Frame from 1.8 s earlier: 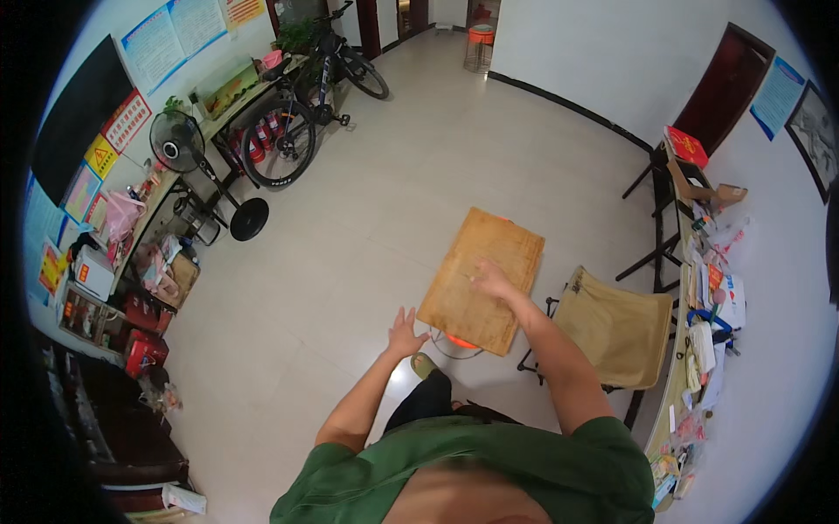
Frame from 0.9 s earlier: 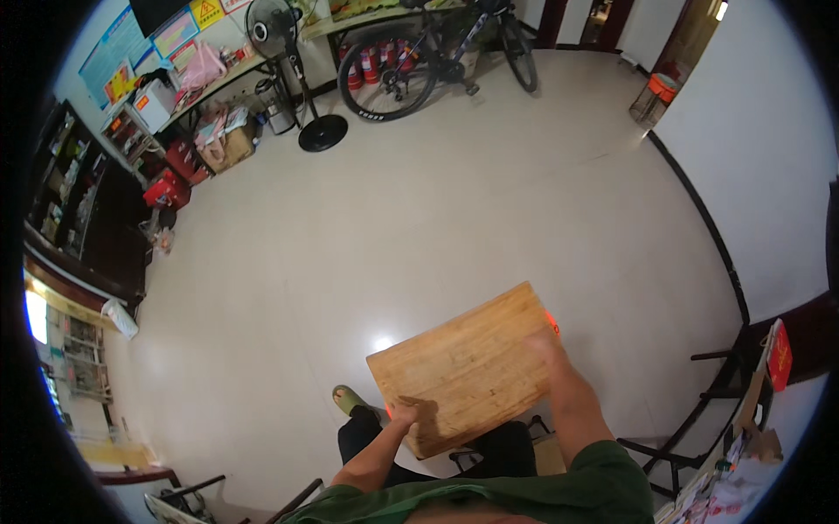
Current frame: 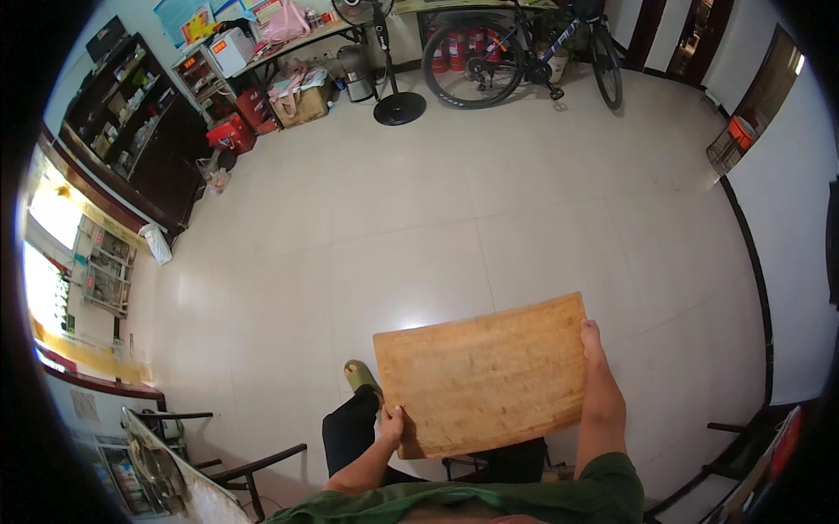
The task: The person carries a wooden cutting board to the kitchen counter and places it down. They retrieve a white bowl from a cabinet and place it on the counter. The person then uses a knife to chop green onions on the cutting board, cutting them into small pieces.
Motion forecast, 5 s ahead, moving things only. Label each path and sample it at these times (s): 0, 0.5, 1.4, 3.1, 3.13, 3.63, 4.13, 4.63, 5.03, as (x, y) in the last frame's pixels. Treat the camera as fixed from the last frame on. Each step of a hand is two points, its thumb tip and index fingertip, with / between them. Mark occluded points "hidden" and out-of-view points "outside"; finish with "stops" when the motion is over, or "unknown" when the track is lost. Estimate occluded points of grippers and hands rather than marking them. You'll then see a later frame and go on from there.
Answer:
wooden cutting board: (482, 377) (375, 328) (161, 238) (91, 278) (90, 278) (86, 256) (91, 238) (98, 220) (105, 203)
left hand: (399, 406)/(384, 402) (280, 354)/(288, 352) (142, 309)/(150, 312) (89, 320)/(92, 321) (88, 319)/(91, 320) (85, 291)/(88, 293) (88, 263)/(90, 263) (96, 237)/(98, 238) (102, 220)/(104, 221)
right hand: (582, 319)/(581, 323) (528, 234)/(522, 244) (214, 144)/(226, 149) (99, 238)/(101, 242) (98, 238)/(101, 241) (94, 221)/(97, 224) (103, 204)/(106, 206) (110, 189)/(113, 191) (119, 173)/(122, 174)

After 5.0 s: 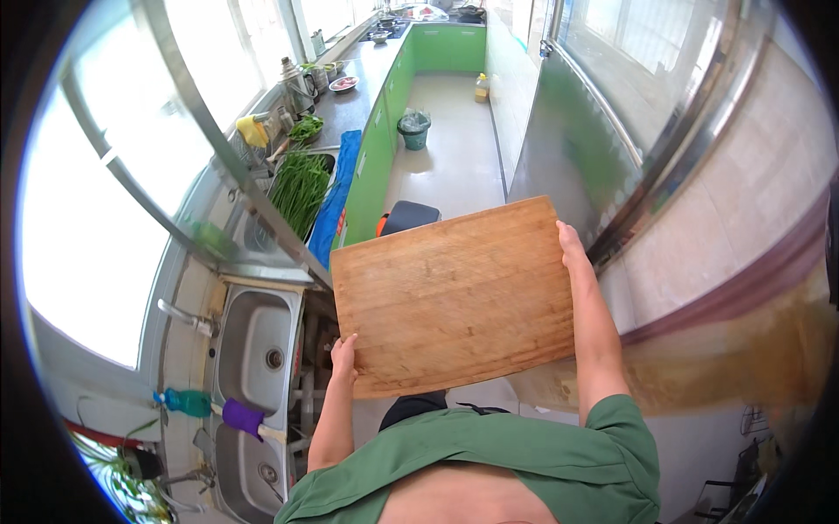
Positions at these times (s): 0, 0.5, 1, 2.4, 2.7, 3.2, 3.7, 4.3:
wooden cutting board: (454, 299) (447, 219) (433, 151) (407, 71) (393, 73) (377, 76) stops
left hand: (354, 334)/(355, 333) (357, 235)/(358, 237) (355, 162)/(353, 163) (377, 81)/(374, 85) (375, 83)/(372, 89) (368, 84)/(366, 93) (369, 81)/(366, 89) (368, 75)/(362, 77)
right hand: (555, 220)/(546, 224) (536, 160)/(530, 166) (504, 107)/(497, 114) (425, 45)/(425, 49) (399, 50)/(400, 53) (374, 56)/(376, 58) (371, 56)/(373, 57) (378, 52)/(379, 56)

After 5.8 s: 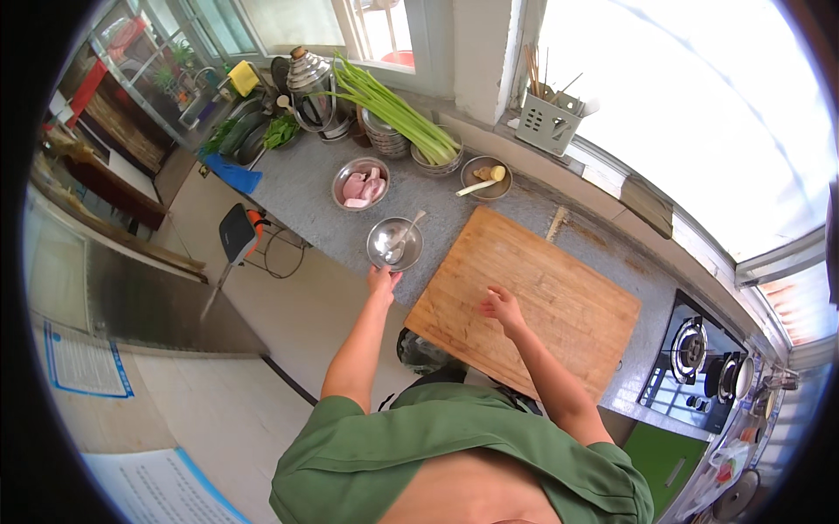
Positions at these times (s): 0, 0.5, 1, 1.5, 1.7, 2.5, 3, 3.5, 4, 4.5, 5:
wooden cutting board: (527, 304) (527, 304) (523, 313) (560, 313) (566, 315) (570, 309) stops
bunch of green onions: (393, 113) (393, 113) (393, 113) (393, 113) (393, 113) (393, 113) (393, 113) (393, 113) (387, 111) (387, 108) (434, 112)
left hand: (389, 267)/(385, 259) (412, 276)/(410, 272) (419, 281)/(416, 277) (466, 294)/(458, 285) (474, 301)/(461, 286) (497, 305)/(481, 275) (415, 227)/(415, 195) (415, 160)/(404, 150) (416, 154)/(415, 146) (422, 142)/(414, 134) (479, 168)/(466, 148)
right hand: (489, 291)/(488, 287) (564, 325)/(573, 317) (602, 360)/(603, 359) (629, 354)/(631, 351) (634, 355)/(637, 354) (617, 330)/(619, 330) (573, 298)/(565, 300) (461, 171)/(462, 153) (428, 147)/(430, 128) (419, 140)/(426, 132) (470, 150)/(478, 143)

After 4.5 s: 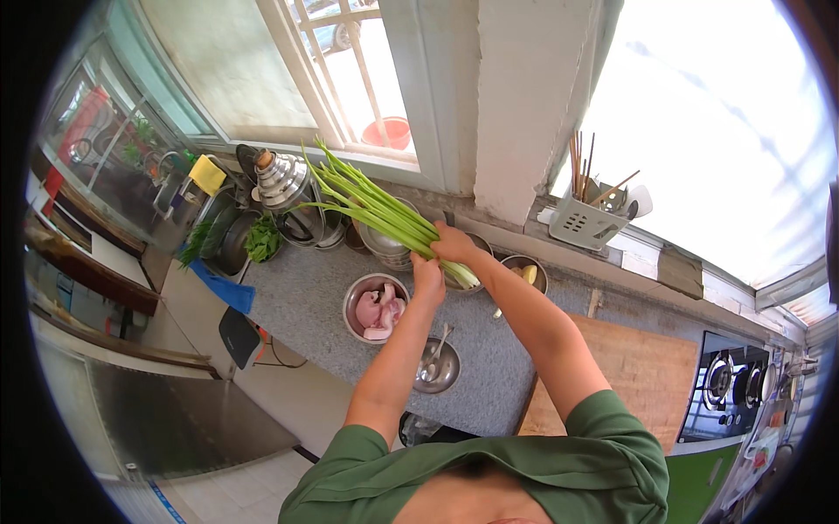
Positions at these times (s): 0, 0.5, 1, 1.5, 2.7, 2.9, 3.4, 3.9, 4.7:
bunch of green onions: (392, 219) (465, 244) (596, 354) (588, 374) (603, 376) stops
left hand: (440, 252)/(426, 239) (520, 292)/(501, 267) (627, 380)/(614, 360) (617, 406)/(613, 391) (438, 460)/(425, 431) (440, 469)/(429, 439) (420, 476)/(412, 455) (343, 453)/(341, 432) (296, 414)/(297, 395)
right hand: (434, 245)/(438, 231) (509, 275)/(513, 258) (618, 386)/(622, 363) (617, 387)/(621, 360) (565, 397)/(560, 383) (556, 396)/(551, 384) (517, 405)/(509, 396) (448, 413)/(443, 404) (384, 408)/(391, 392)

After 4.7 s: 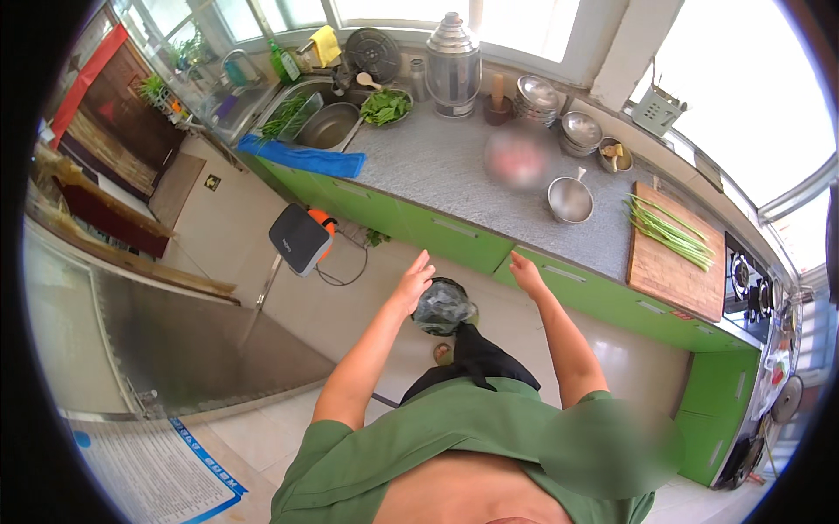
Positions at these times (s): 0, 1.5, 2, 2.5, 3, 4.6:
green cabinet door: (561, 284) (561, 294) (567, 312) (570, 325) (569, 326) (573, 335)
left hand: (432, 268)/(425, 252) (467, 265)/(472, 256) (502, 298)/(506, 291) (506, 300)/(510, 294) (500, 289)/(504, 283) (485, 272)/(486, 256)
right hand: (510, 265)/(513, 252) (496, 294)/(499, 293) (509, 344)/(512, 339) (525, 365)/(530, 362) (533, 360)/(542, 357) (520, 278)/(527, 270)

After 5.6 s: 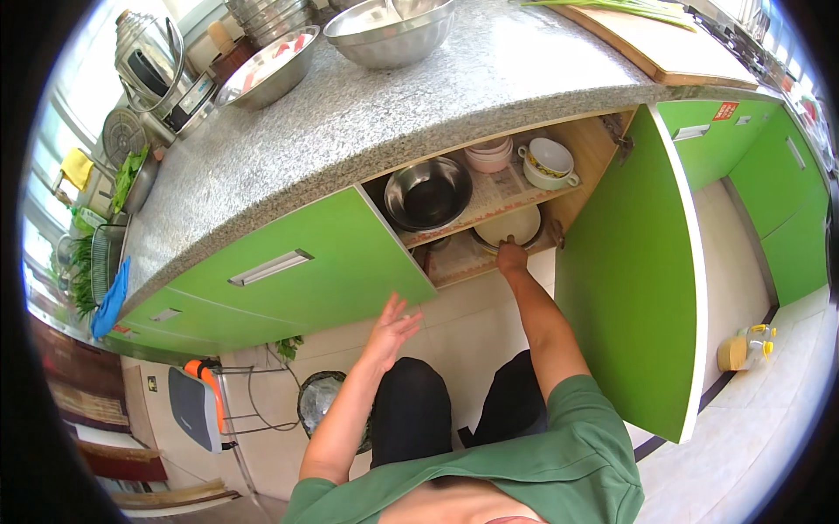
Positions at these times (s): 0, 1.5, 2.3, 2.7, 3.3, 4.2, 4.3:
green cabinet door: (632, 278) (640, 254) (564, 251) (552, 246) stops
white bowl: (507, 227) (469, 320) (285, 299) (173, 204) (82, 229) (226, 46) (267, 34)
left hand: (408, 316)/(395, 293) (412, 352)/(425, 345) (248, 344)/(284, 349) (164, 264)/(191, 262) (104, 232)/(126, 216) (186, 98)/(210, 98) (217, 81)/(245, 82)
right hand: (503, 253)/(503, 246) (618, 395)/(631, 362) (521, 346)/(524, 328) (195, 215)/(189, 185) (128, 196)/(125, 186) (306, 44)/(313, 23) (362, 21)/(370, 1)

